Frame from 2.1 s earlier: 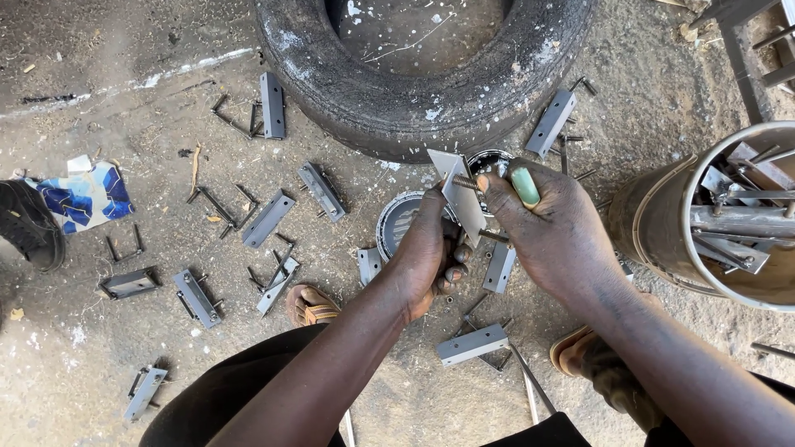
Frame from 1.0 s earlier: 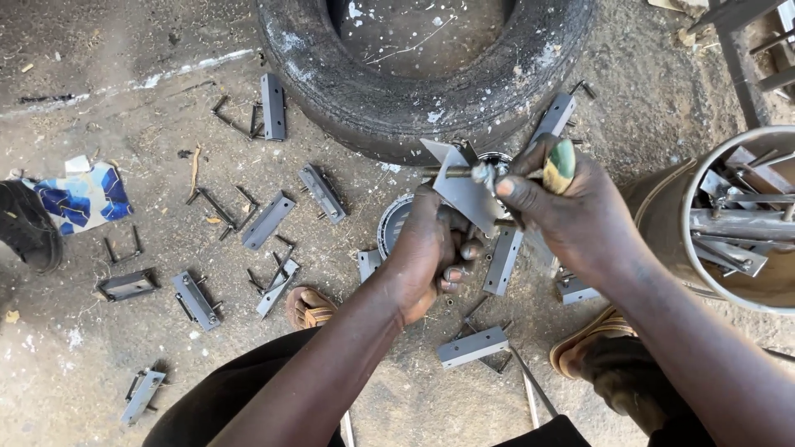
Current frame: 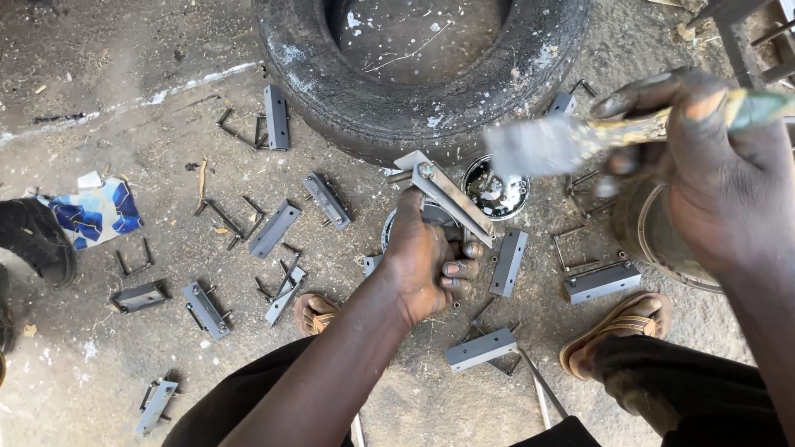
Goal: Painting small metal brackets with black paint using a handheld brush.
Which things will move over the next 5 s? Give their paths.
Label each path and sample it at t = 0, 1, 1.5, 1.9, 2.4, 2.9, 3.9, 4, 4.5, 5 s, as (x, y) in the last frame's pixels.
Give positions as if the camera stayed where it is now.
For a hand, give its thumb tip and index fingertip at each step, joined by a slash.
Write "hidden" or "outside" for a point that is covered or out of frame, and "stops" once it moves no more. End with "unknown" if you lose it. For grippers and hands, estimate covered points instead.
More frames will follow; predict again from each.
paintbrush with green-tipped handle: (627, 129) (523, 192) (558, 170) (578, 163) (595, 173) (615, 178) (721, 131) (682, 156) outside outside
small metal angle bracket with bolts: (445, 196) (443, 186) (450, 176) (434, 165) (432, 165) (457, 181) (456, 197) (467, 198) (639, 231) outside
left hand: (411, 183)/(462, 236) (391, 175)/(474, 221) (374, 170)/(469, 220) (371, 162)/(434, 220) (366, 165)/(455, 204) (410, 172)/(439, 235) (398, 231)/(458, 201) (433, 203)/(480, 197) (597, 206)/(624, 254) outside
right hand: (695, 98)/(630, 113) (546, 201)/(527, 193) (578, 153)/(553, 164) (591, 147)/(579, 169) (593, 160)/(585, 180) (648, 149)/(612, 171) (782, 93)/(741, 127) (698, 116)/(720, 160) outside outside

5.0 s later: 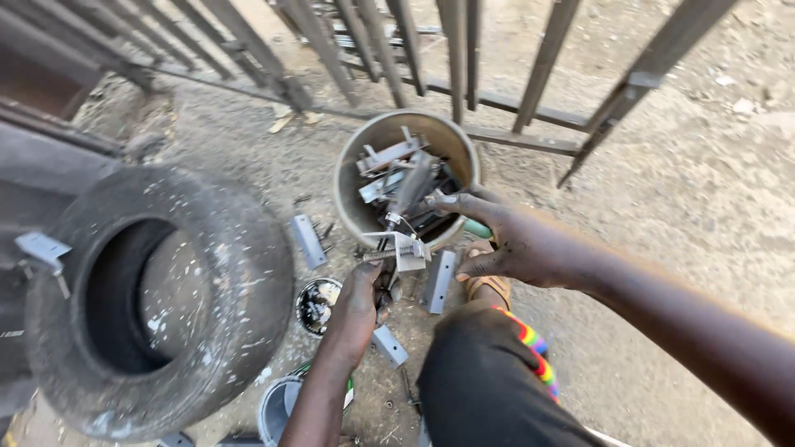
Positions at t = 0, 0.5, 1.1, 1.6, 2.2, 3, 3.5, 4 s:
paintbrush with green-tipped handle: (475, 230) (537, 229) (559, 232) (588, 236) (572, 273) (432, 167) (463, 143) (439, 207)
small metal angle bracket with bolts: (404, 250) (480, 230) (509, 233) (557, 237) (571, 289) (528, 281) stops
left hand: (370, 260)/(392, 280) (448, 226)/(487, 256) (471, 222)/(513, 249) (444, 223)/(483, 248) (351, 387)/(373, 403) (312, 425)/(325, 428) (302, 426)/(311, 430) (310, 423)/(309, 420)
right hand: (448, 279)/(431, 205) (501, 269)/(492, 182) (522, 255)/(529, 197) (564, 257)/(573, 216) (567, 285)/(578, 291) (389, 184)/(373, 170) (422, 148)/(412, 129) (398, 228)/(406, 229)

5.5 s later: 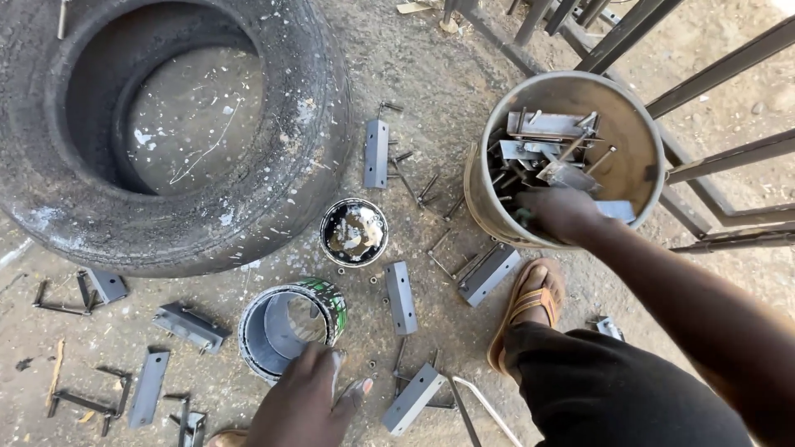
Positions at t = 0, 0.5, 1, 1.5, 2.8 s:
paintbrush with green-tipped handle: (584, 212) (607, 195) (347, 291) (352, 290) (428, 299)
long metal angle bracket with bolts: hidden (531, 254) (265, 363) (242, 320) (87, 304)
left hand: (358, 396)/(335, 376) (364, 342)/(387, 307) (279, 344)/(261, 364) (197, 311)/(241, 298) (71, 307)/(77, 294)
right hand: (540, 210)/(516, 200) (546, 179)/(515, 145) (264, 271)/(282, 259) (286, 261)/(300, 274) (388, 300)/(397, 290)

